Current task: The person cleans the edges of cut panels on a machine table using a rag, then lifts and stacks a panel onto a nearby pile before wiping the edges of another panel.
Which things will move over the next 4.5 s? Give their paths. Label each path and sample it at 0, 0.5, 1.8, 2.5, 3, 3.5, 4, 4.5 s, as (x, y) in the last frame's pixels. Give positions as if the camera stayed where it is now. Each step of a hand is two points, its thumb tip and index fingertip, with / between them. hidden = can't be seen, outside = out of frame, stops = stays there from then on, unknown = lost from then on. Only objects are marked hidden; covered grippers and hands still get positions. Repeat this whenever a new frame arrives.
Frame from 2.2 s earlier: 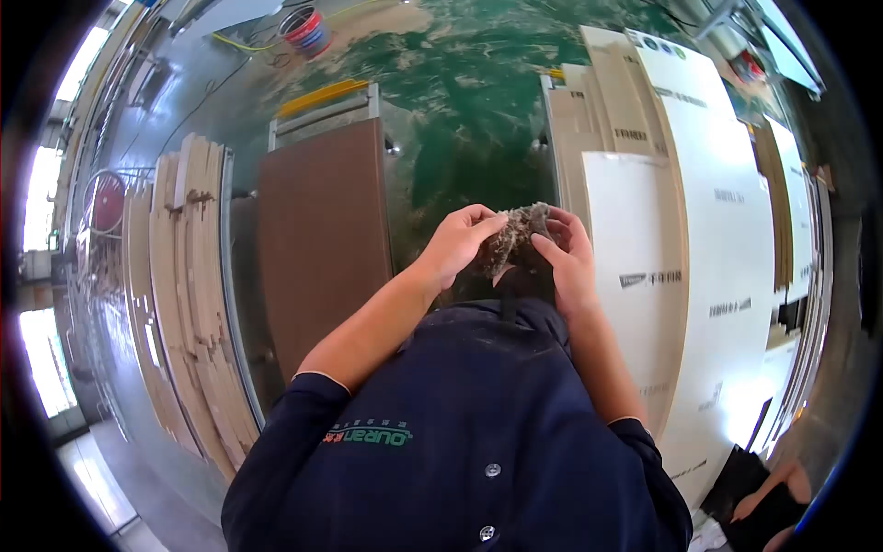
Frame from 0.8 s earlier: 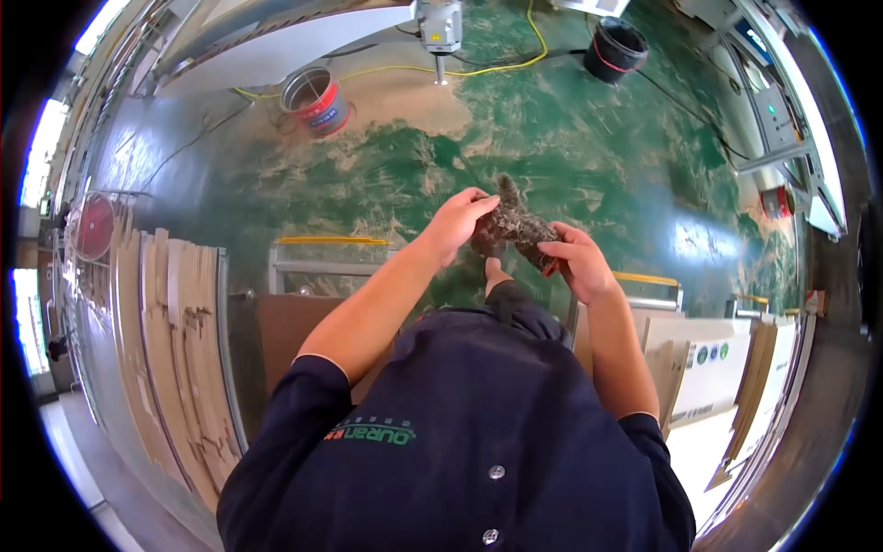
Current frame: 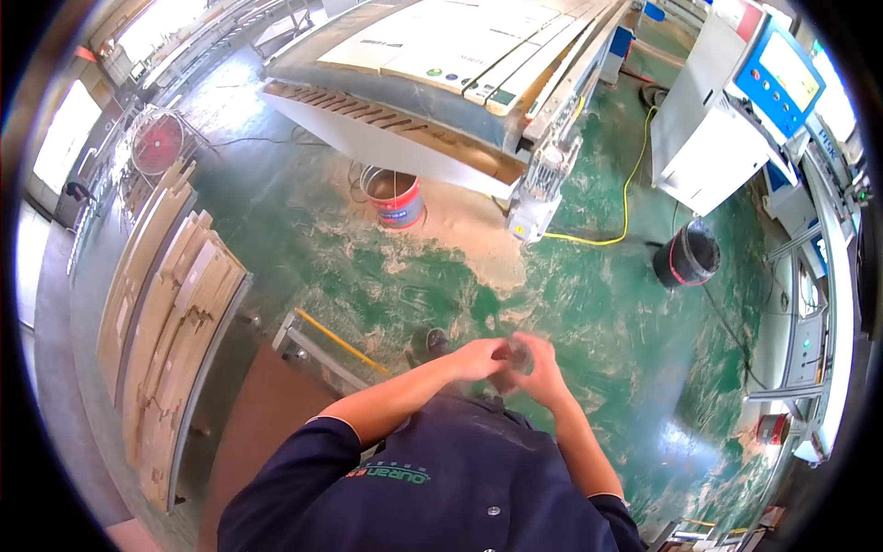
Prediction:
dirty grey and orange glove rag: (513, 362) (488, 255) (384, 66) (387, 68) (381, 66) (375, 64) (369, 61) (366, 66)
long wide white printed panel: (393, 33) (393, 33) (393, 33) (393, 33) (393, 20) (394, 7) outside outside
left hand: (508, 363)/(505, 357) (481, 244)/(482, 242) (312, 110)/(314, 114) (317, 58)/(311, 53) unknown
right hand: (511, 371)/(519, 339) (489, 257)/(498, 249) (387, 62)/(390, 60) (388, 62)/(390, 63) unknown

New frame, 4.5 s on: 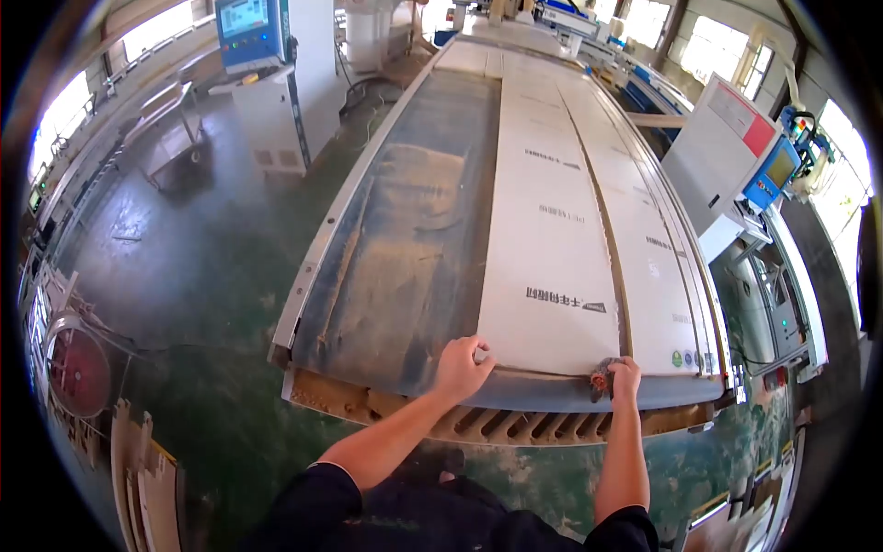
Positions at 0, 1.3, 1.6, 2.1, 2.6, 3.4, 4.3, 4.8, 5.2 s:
dirty grey and orange glove rag: (603, 379) (615, 471) (600, 497) outside outside outside outside outside outside
long wide white printed panel: (544, 207) (554, 300) (565, 316) (576, 370) (564, 397) stops
left hand: (491, 358)/(483, 351) (454, 437)/(456, 441) (485, 430)/(484, 428) (478, 490)/(482, 482) (476, 505)/(474, 507) (542, 377)/(568, 347) (544, 373)/(568, 346) (546, 376)/(570, 347) (521, 412)/(533, 387)
right hand: (613, 368)/(613, 365) (628, 463)/(628, 455) (617, 502)/(616, 494) outside outside/(599, 551) outside/(593, 550) outside outside outside

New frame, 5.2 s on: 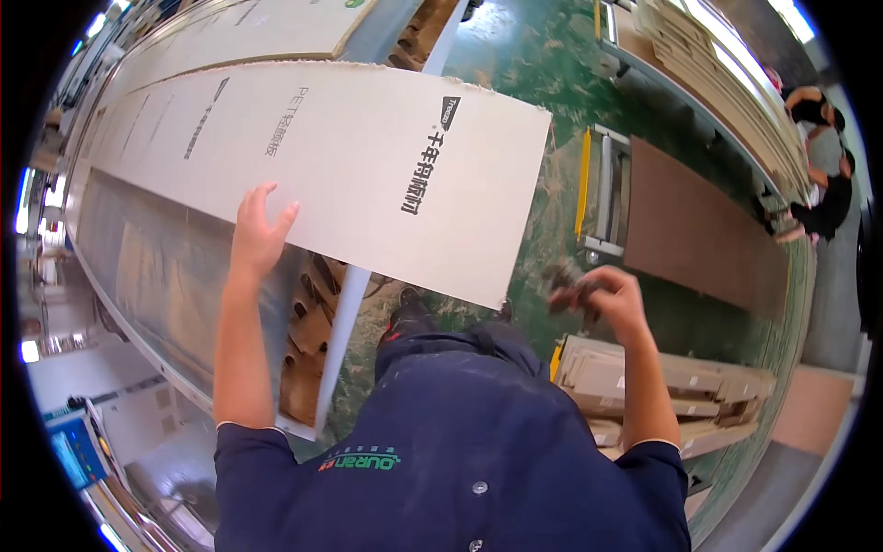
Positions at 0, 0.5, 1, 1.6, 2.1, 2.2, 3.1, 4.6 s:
dirty grey and orange glove rag: (574, 293) (642, 113) (436, 46) (443, 65) (554, 58) (514, 31) (555, 103) (685, 111)
long wide white printed panel: (304, 145) (304, 145) (316, 138) (336, 131) (349, 138) (349, 136) (364, 134) (410, 98)
left hand: (292, 206)/(273, 188) (362, 284)/(331, 267) (374, 269)/(372, 265) (420, 288)/(425, 274) (439, 333)/(440, 316) (443, 332)/(442, 316) (446, 329)/(438, 319) (686, 121)/(670, 97)
right hand: (592, 295)/(585, 287) (650, 105)/(649, 99) (444, 42)/(436, 33) (466, 70)/(452, 74) (560, 52)/(547, 53) (523, 34)/(508, 33) (562, 119)/(556, 110) (700, 112)/(691, 102)

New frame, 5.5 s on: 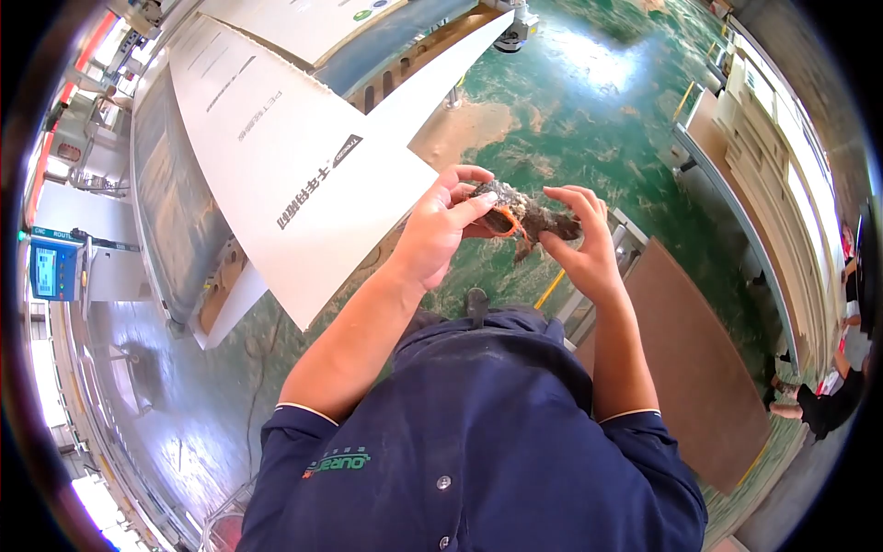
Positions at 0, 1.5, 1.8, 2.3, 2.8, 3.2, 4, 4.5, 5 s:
dirty grey and orange glove rag: (520, 217) (489, 235) (493, 234) (478, 222) (471, 219) (456, 257) (471, 239) (491, 238) (515, 194)
left hand: (491, 196)/(493, 180) (512, 260)/(501, 255) (505, 262)/(489, 259) (497, 260)/(483, 255) (487, 255)/(469, 251) (456, 256)/(444, 262) (454, 274)/(462, 260) (432, 255)/(442, 247) (354, 288)/(377, 282)
right hand: (550, 238)/(551, 196) (593, 208)/(593, 213) (588, 204)/(586, 208) (557, 215)/(555, 216) (560, 198)/(558, 192) (611, 246)/(624, 229) (496, 234)/(488, 228) (516, 239)/(496, 218) (519, 192)/(513, 179)

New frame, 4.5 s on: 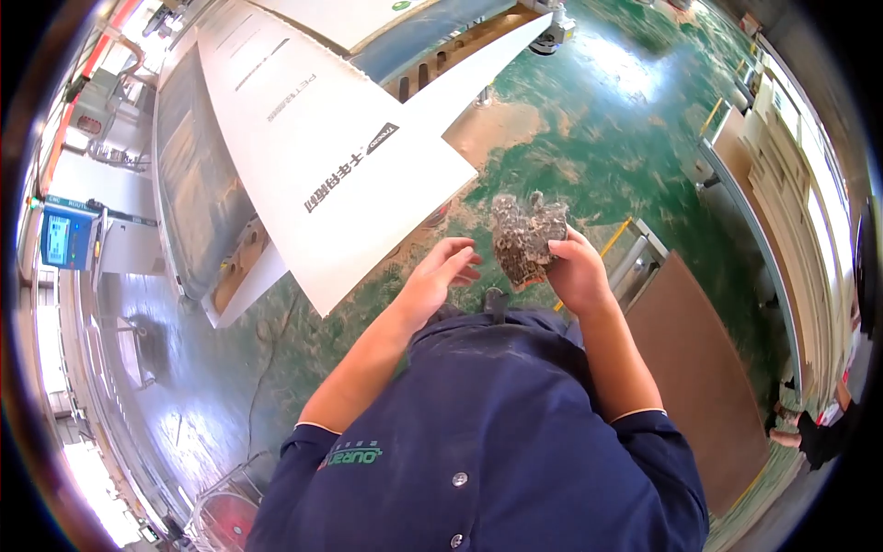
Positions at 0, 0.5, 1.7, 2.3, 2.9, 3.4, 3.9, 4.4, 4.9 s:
dirty grey and orange glove rag: (527, 239) (552, 197) (424, 141) (413, 164) (391, 124) (398, 73) (350, 109) (350, 119) (342, 108)
long wide white printed panel: (306, 124) (306, 124) (258, 122) (273, 140) (288, 142) (289, 144) stops
left hand: (466, 252)/(475, 244) (385, 279)/(408, 275) (338, 285)/(356, 280) (348, 314)/(364, 310) (376, 299)/(395, 278) (386, 296)/(403, 275) (400, 271)/(405, 244) (410, 252)/(403, 234) (409, 237)/(406, 236)
right hand: (552, 242)/(534, 220) (556, 195)/(551, 182) (447, 159)/(443, 153) (436, 188)/(430, 168) (393, 124)/(392, 122) (404, 70)/(403, 65) (365, 87)/(352, 86) (359, 104)/(359, 104) (352, 98)/(369, 99)

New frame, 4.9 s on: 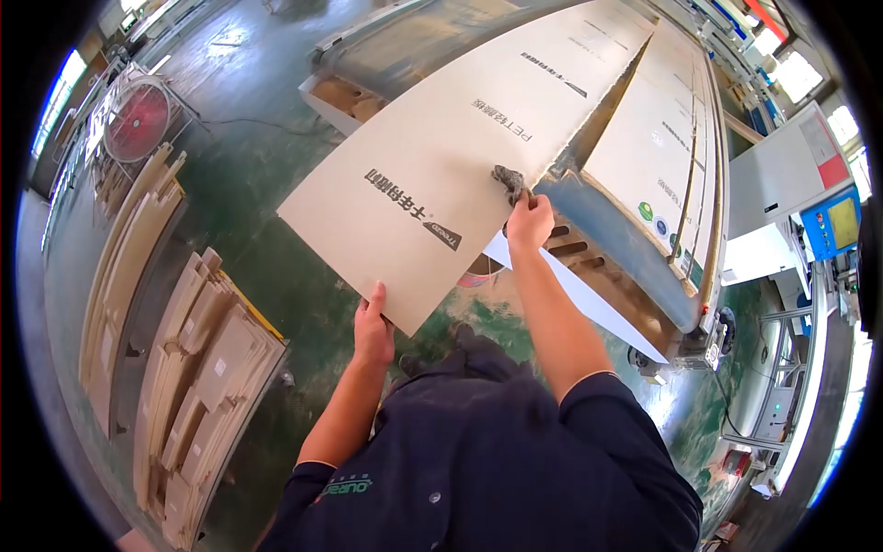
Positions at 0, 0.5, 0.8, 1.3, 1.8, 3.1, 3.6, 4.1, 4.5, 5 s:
dirty grey and orange glove rag: (510, 184) (536, 156) (537, 157) (532, 161) (527, 163) (548, 146) (552, 145) (553, 142) (569, 119) (582, 111)
long wide white printed panel: (476, 138) (474, 134) (458, 157) (400, 206) (393, 208) (401, 218) (404, 216) (409, 221) (415, 219) (425, 224)
left hand: (378, 284)/(385, 278) (367, 304)/(375, 296) (334, 343)/(342, 332) (268, 425)/(277, 413) (259, 422)/(271, 411) (215, 473)/(226, 468) (213, 470)/(224, 464) unknown
right hand: (523, 191)/(525, 209) (551, 162)/(552, 176) (550, 164)/(551, 175) (545, 171)/(546, 180) (541, 173)/(542, 184) (561, 153)/(561, 162) (564, 151)/(566, 154) (568, 148)/(571, 154) (579, 124)/(582, 130) (592, 112)/(598, 117)

